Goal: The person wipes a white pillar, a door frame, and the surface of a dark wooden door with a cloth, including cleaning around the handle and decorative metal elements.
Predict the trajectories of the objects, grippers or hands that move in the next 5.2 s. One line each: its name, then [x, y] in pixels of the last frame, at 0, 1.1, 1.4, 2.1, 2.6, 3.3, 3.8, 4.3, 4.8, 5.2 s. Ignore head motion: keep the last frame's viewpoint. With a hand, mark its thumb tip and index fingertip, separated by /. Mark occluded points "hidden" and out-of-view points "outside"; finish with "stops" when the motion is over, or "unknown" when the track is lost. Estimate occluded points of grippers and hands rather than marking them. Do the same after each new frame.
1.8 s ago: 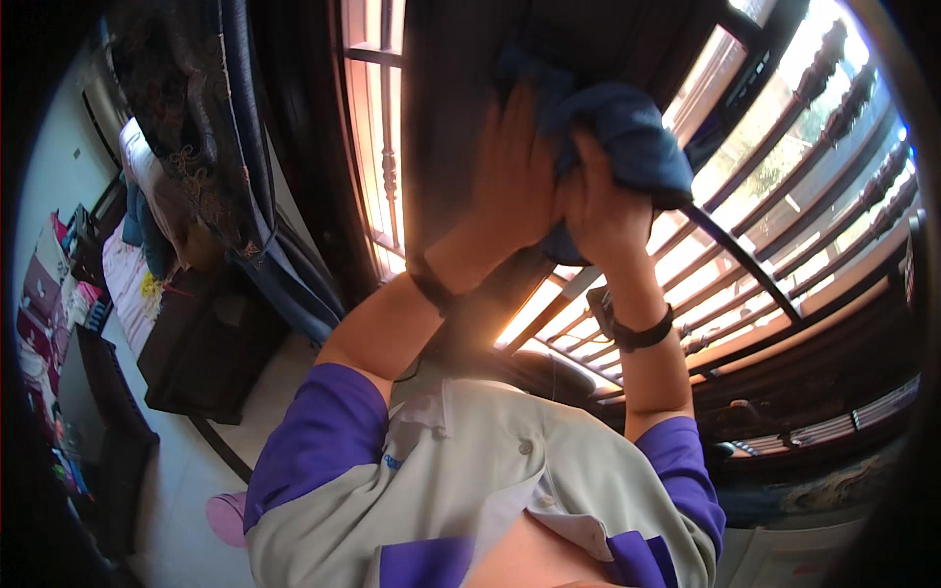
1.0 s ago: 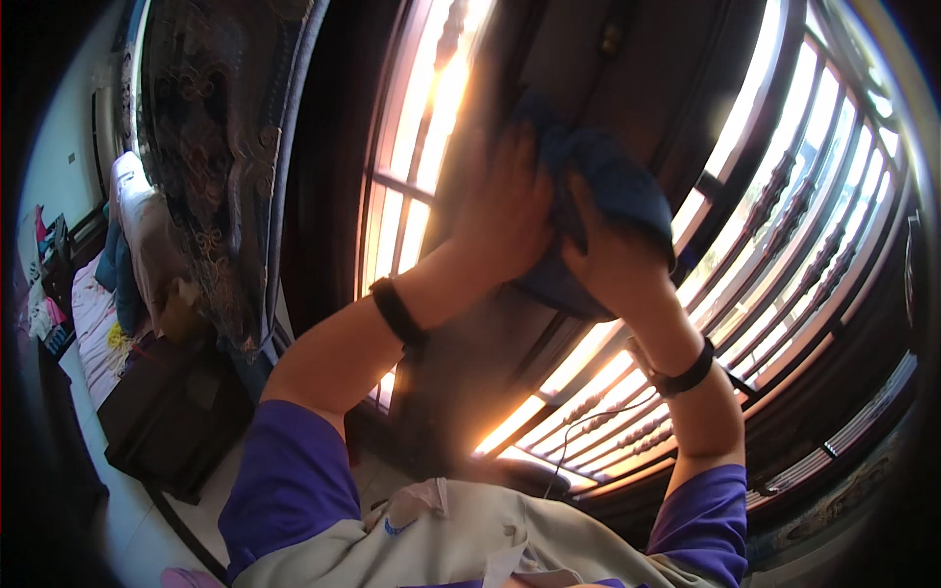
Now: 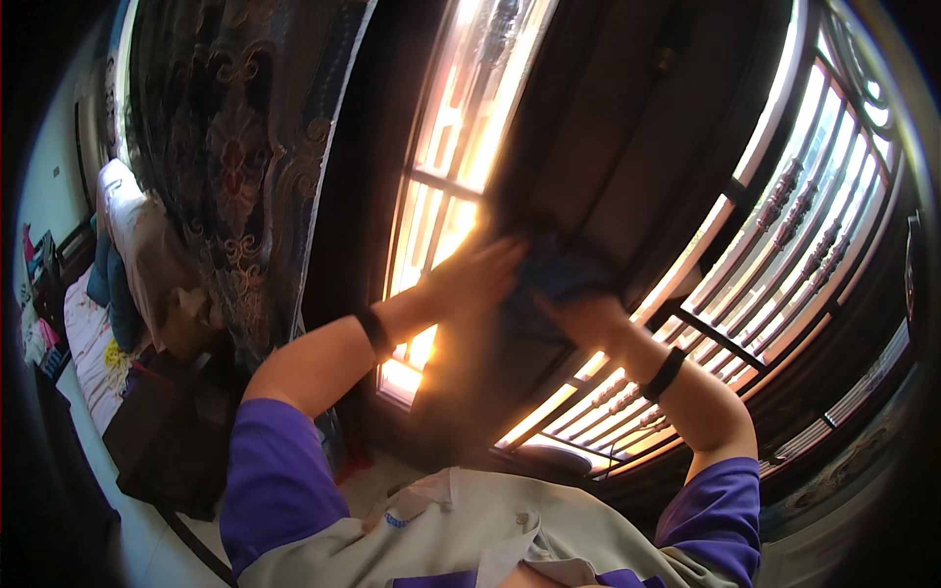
blue cleaning cloth: [556, 279] [534, 202] [557, 280] [473, 400] [577, 352] [557, 387] [571, 423] [600, 447] [656, 476] [720, 449]
left hand: [498, 289]/[495, 275] [500, 238]/[498, 198] [524, 306]/[524, 275] [472, 422]/[456, 404] [569, 383]/[554, 343] [537, 413]/[540, 377] [535, 429]/[552, 414] [580, 452]/[597, 445] [643, 492]/[654, 473] [712, 466]/[727, 441]
right hand: [550, 305]/[528, 285] [527, 258]/[513, 229] [535, 299]/[529, 275] [468, 417]/[458, 408] [564, 372]/[567, 351] [549, 399]/[565, 391] [563, 427]/[572, 414] [600, 447]/[599, 441] [654, 485]/[662, 473] [704, 459]/[721, 443]

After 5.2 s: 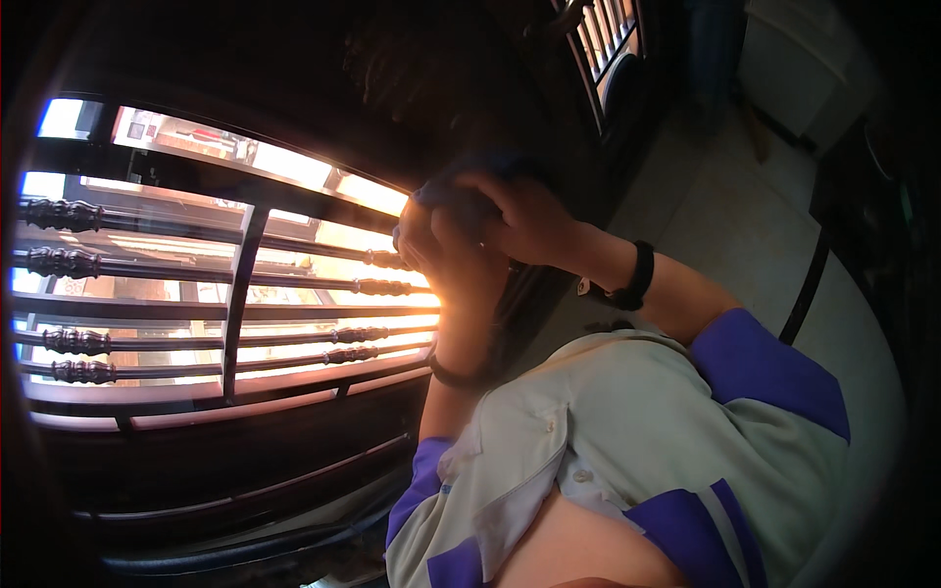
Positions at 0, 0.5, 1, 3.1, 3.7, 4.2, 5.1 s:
blue cleaning cloth: [468, 191] [468, 150] [481, 136] [596, 237] [677, 133] [714, 314] [713, 483]
dark door leaf with barred glass: [247, 279] [247, 279] [247, 279] [271, 294] [371, 343] [533, 361] [596, 548]
left hand: [496, 214]/[443, 198] [498, 189]/[449, 159] [467, 190]/[439, 166] [592, 287]/[571, 234] [690, 220]/[697, 195] [722, 353]/[686, 400] [708, 506]/[686, 537]
right hand: [479, 220]/[460, 184] [474, 171]/[454, 140] [498, 150]/[472, 116] [606, 239]/[589, 221] [699, 103]/[679, 63] [725, 296]/[711, 289] [731, 438]/[711, 446]

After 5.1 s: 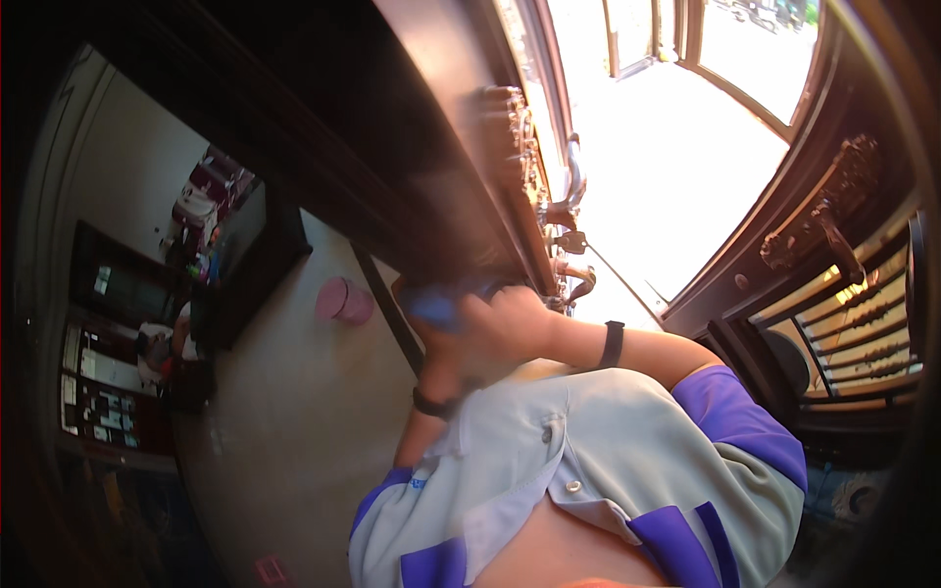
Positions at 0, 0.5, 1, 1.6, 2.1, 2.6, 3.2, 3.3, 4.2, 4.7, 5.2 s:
blue cleaning cloth: [441, 304] [388, 308] [462, 244] [494, 184] [473, 196] [435, 116] [289, 52] [281, 55] [351, 157] [330, 138] [253, 122]
dark door leaf with barred glass: [456, 147] [436, 165] [430, 136] [366, 24] stops
left hand: [428, 285]/[398, 278] [370, 299]/[361, 289] [446, 275]/[418, 267] [501, 209]/[503, 185] [467, 199]/[462, 182] [420, 166]/[410, 143] [300, 120]/[284, 98] [289, 121]/[275, 101] [374, 197]/[359, 183] [295, 179]/[293, 153] [217, 155]/[207, 138]
right hand: [473, 333]/[475, 309] [425, 333]/[416, 305] [483, 243]/[466, 229] [503, 210]/[484, 186] [479, 213]/[459, 199] [450, 129]/[429, 111] [306, 56]/[267, 41] [297, 60]/[258, 45] [343, 153]/[321, 153] [327, 121]/[313, 124] [269, 122]/[256, 100]

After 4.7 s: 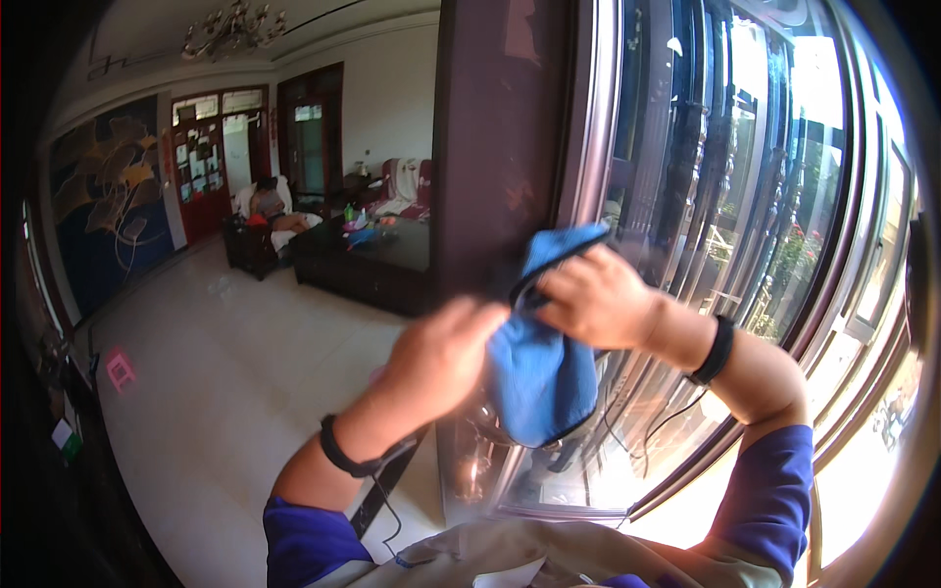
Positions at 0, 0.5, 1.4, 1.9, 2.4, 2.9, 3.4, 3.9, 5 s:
blue cleaning cloth: [541, 338] [506, 227] [515, 210] [500, 136] [456, 349] [509, 424] [471, 429] [478, 503] [460, 458]
dark door leaf with barred glass: [676, 250] [669, 262] [681, 198] [643, 242] [602, 295] [587, 362] stops
left hand: [476, 332]/[502, 312] [450, 205]/[459, 179] [480, 218]/[492, 201] [455, 152]/[454, 111] [455, 365]/[453, 336] [474, 432]/[490, 410] [492, 495]/[509, 491] [451, 498]/[471, 483] [427, 470]/[424, 461]
right hand: [557, 317]/[544, 301] [517, 249]/[531, 213] [511, 203]/[489, 184] [526, 108]/[491, 80] [434, 371]/[418, 354] [497, 448]/[500, 414] [481, 486]/[494, 478] [501, 505]/[498, 489] [467, 468]/[473, 451]

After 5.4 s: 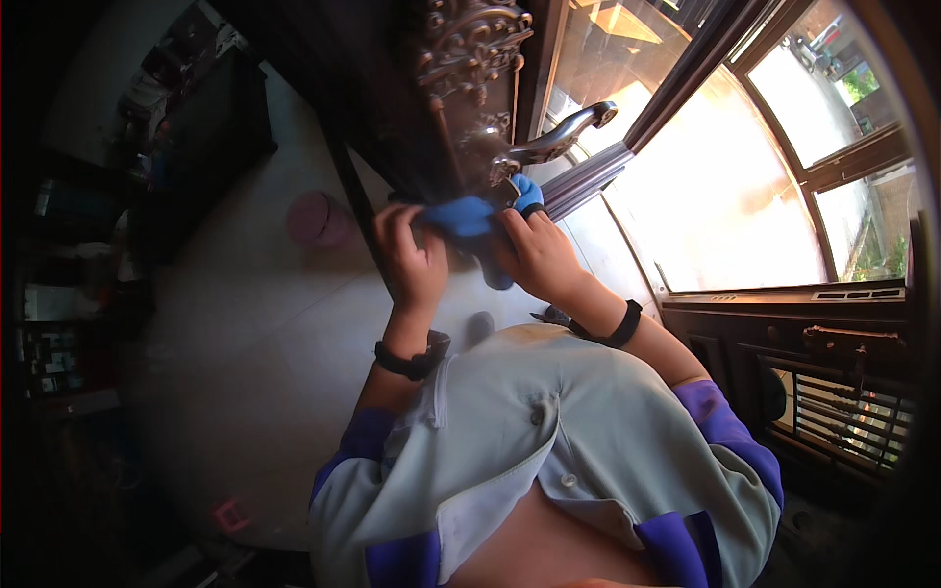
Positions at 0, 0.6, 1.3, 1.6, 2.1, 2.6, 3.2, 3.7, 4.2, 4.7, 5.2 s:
blue cleaning cloth: [478, 220] [512, 217] [519, 204] [499, 204] [542, 249] [620, 340] [641, 338] [740, 338] [749, 372] [778, 370] [833, 288]
dark door leaf with barred glass: [566, 66] [549, 84] [566, 58] [580, 54] [625, 63] [752, 204] [781, 251] [816, 268] [839, 247] [856, 170] [881, 155]
left hand: [429, 224]/[422, 209] [472, 232]/[473, 218] [502, 231]/[509, 216] [482, 241]/[481, 220] [487, 280]/[494, 271] [569, 350]/[576, 351] [583, 328]/[589, 312] [701, 348]/[714, 315] [739, 356]/[753, 343] [765, 335]/[770, 337] [814, 259]/[826, 263]
right hand: [499, 245]/[498, 213] [530, 223]/[534, 198] [507, 216]/[518, 196] [493, 217]/[506, 208] [553, 254]/[560, 246] [618, 345]/[635, 337] [641, 358]/[662, 347] [685, 341]/[714, 325] [761, 367]/[781, 361] [793, 375]/[801, 377] [820, 294]/[839, 287]

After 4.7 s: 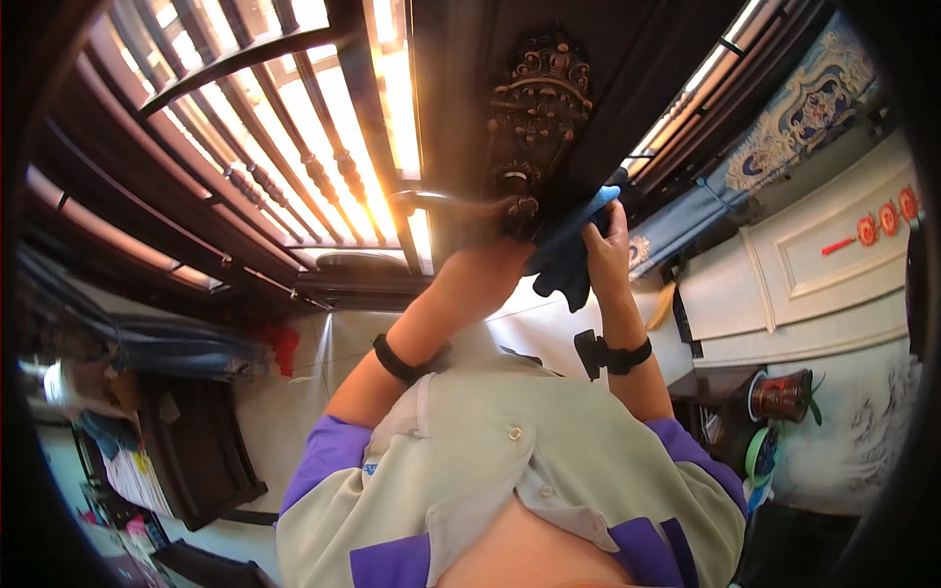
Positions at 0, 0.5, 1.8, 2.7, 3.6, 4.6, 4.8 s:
blue cleaning cloth: [566, 247] [489, 148] [482, 116] outside hidden outside outside
dark door leaf with barred glass: [301, 118] [275, 61] [266, 43] [263, 13] stops
left hand: [517, 265]/[522, 255] [439, 183]/[448, 164] [438, 112]/[437, 90] outside unknown
right hand: [581, 218]/[589, 201] [491, 170]/[492, 131] [506, 112]/[505, 94] outside unknown

